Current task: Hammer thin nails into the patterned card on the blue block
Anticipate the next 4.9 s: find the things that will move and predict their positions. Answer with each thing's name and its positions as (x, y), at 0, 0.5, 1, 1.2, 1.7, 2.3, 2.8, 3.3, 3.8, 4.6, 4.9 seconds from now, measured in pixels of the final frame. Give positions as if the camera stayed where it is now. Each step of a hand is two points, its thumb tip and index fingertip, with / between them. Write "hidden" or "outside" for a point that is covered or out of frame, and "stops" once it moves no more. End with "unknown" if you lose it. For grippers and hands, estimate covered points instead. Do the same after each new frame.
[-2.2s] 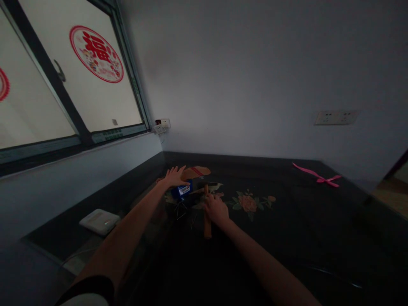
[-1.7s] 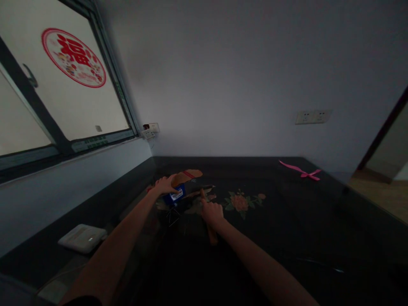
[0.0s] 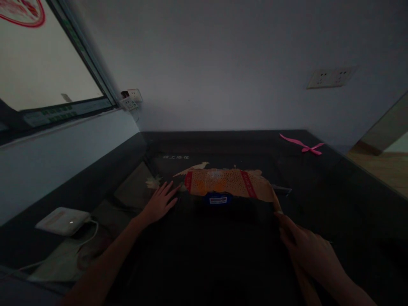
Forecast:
wooden-handled hammer: (283, 221) (285, 223) (284, 223) (284, 222) (285, 222) (284, 221) (286, 225) (291, 226) stops
patterned card on blue block: (223, 185) (223, 185) (223, 185) (223, 185) (223, 185) (229, 183) (233, 189) stops
bunch of thin nails: (176, 215) (194, 230) (212, 244) (219, 243) (216, 235) stops
thin metal nail: hidden hidden hidden hidden hidden hidden hidden hidden hidden (223, 230) (208, 172)
left hand: (176, 199)/(179, 188) (191, 222)/(201, 206) (211, 257)/(227, 232) (223, 257)/(240, 233) (204, 215)/(203, 214) (213, 200)/(212, 188) (218, 207)/(217, 192) (200, 212)/(204, 207) (213, 221)/(215, 219) (218, 230)/(227, 228) (208, 169)/(208, 168)
right hand: (283, 229)/(275, 216) (283, 230)/(275, 217) (283, 229)/(275, 217) (283, 229)/(274, 216) (283, 229)/(276, 217) (281, 229)/(275, 216) (283, 230)/(276, 216) (289, 232)/(282, 218) (289, 231)/(282, 217) (283, 225)/(287, 211) (287, 224)/(288, 218)

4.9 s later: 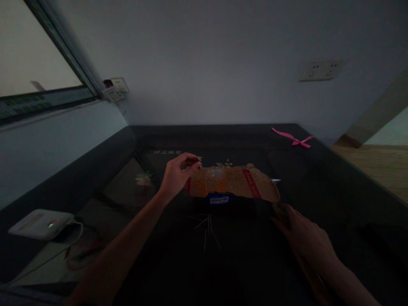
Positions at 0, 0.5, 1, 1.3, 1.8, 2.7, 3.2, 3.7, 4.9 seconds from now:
wooden-handled hammer: (282, 217) (282, 216) (288, 217) (306, 203) (299, 171) (233, 166) (235, 160) (232, 171) (279, 184)
thin metal nail: (200, 167) (205, 177) (205, 178) (205, 178) (205, 178) (205, 176) (205, 176) (205, 177) hidden
left hand: (200, 164)/(199, 163) (203, 171)/(203, 171) (203, 173)/(204, 172) (203, 174)/(204, 173) (203, 174)/(204, 173) (203, 175)/(204, 174) (203, 175)/(204, 175) (203, 175)/(203, 175) (200, 216)/(204, 215)
right hand: (276, 216)/(278, 210) (278, 217)/(279, 211) (283, 216)/(282, 209) (297, 203)/(302, 196) (288, 183)/(285, 169) (243, 177)/(245, 181) (245, 176)/(251, 185) (244, 180)/(244, 183) (278, 192)/(272, 190)

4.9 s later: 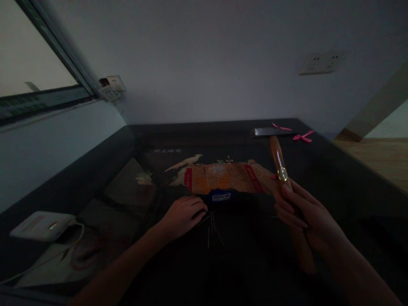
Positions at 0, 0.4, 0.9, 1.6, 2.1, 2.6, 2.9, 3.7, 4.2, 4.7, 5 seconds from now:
wooden-handled hammer: (283, 178) (284, 179) (284, 179) (283, 180) (285, 179) (281, 180) (280, 180) (276, 181) (273, 182) stops
thin metal nail: hidden hidden hidden (211, 216) (208, 166) (209, 172) stops
left hand: (203, 214)/(207, 213) (199, 218)/(201, 218) (198, 215)/(198, 216) (207, 214)/(210, 215) (207, 159)/(206, 159) (208, 167)/(208, 166) stops
right hand: (281, 186)/(276, 185) (278, 189)/(273, 180) (276, 189)/(272, 179) (274, 189)/(271, 182) (277, 189)/(272, 181) (273, 190)/(268, 180) (273, 191)/(266, 181) (268, 193)/(262, 182) (265, 195)/(262, 187) (265, 193)/(261, 185) (264, 194)/(260, 184)

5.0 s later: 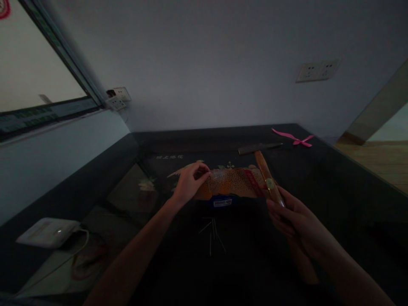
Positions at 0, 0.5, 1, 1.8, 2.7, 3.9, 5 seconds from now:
wooden-handled hammer: (271, 187) (270, 186) (270, 187) (269, 187) (269, 187) (246, 167) (248, 169)
right hand: (264, 199)/(260, 189) (263, 200)/(260, 191) (263, 200)/(259, 190) (263, 200)/(260, 192) (263, 200)/(260, 190) (257, 185)/(260, 190) (257, 188)/(262, 194)

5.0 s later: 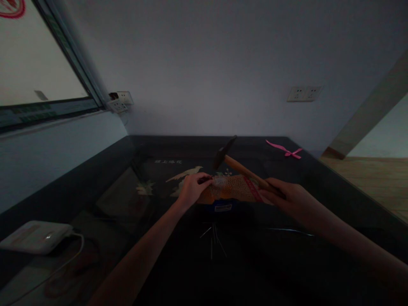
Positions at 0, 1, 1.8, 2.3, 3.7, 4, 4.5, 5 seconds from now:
wooden-handled hammer: (251, 175) (250, 169) (243, 178) (245, 178) (244, 175) (243, 178) (247, 174) (250, 181)
right hand: (259, 192)/(263, 198) (258, 186)/(261, 193) (255, 194)/(248, 191) (255, 194)/(250, 194) (257, 191)/(252, 193) (256, 192)/(251, 193) (257, 190)/(251, 189) (258, 197)/(253, 198)

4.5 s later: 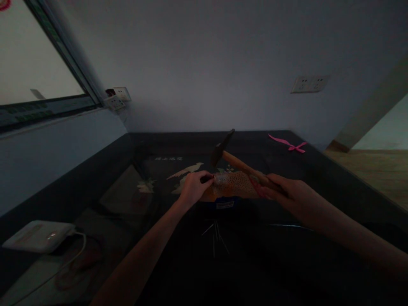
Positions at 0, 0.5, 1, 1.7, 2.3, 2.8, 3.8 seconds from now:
wooden-handled hammer: (249, 171) (252, 178) (274, 183) (269, 186) (267, 188) (266, 190) (241, 174)
thin metal nail: hidden hidden hidden hidden (200, 181) (208, 176) (210, 180)
left hand: (213, 180)/(214, 179) (213, 179)/(214, 179) (212, 176)/(213, 177) (241, 240)/(242, 240) (196, 182)/(194, 174) (204, 175)/(206, 174) (209, 179)/(210, 179)
right hand: (260, 188)/(253, 186) (261, 194)/(256, 195) (271, 198)/(273, 205) (270, 202)/(273, 210) (270, 204)/(269, 209) (268, 207)/(266, 208) (254, 188)/(243, 185)

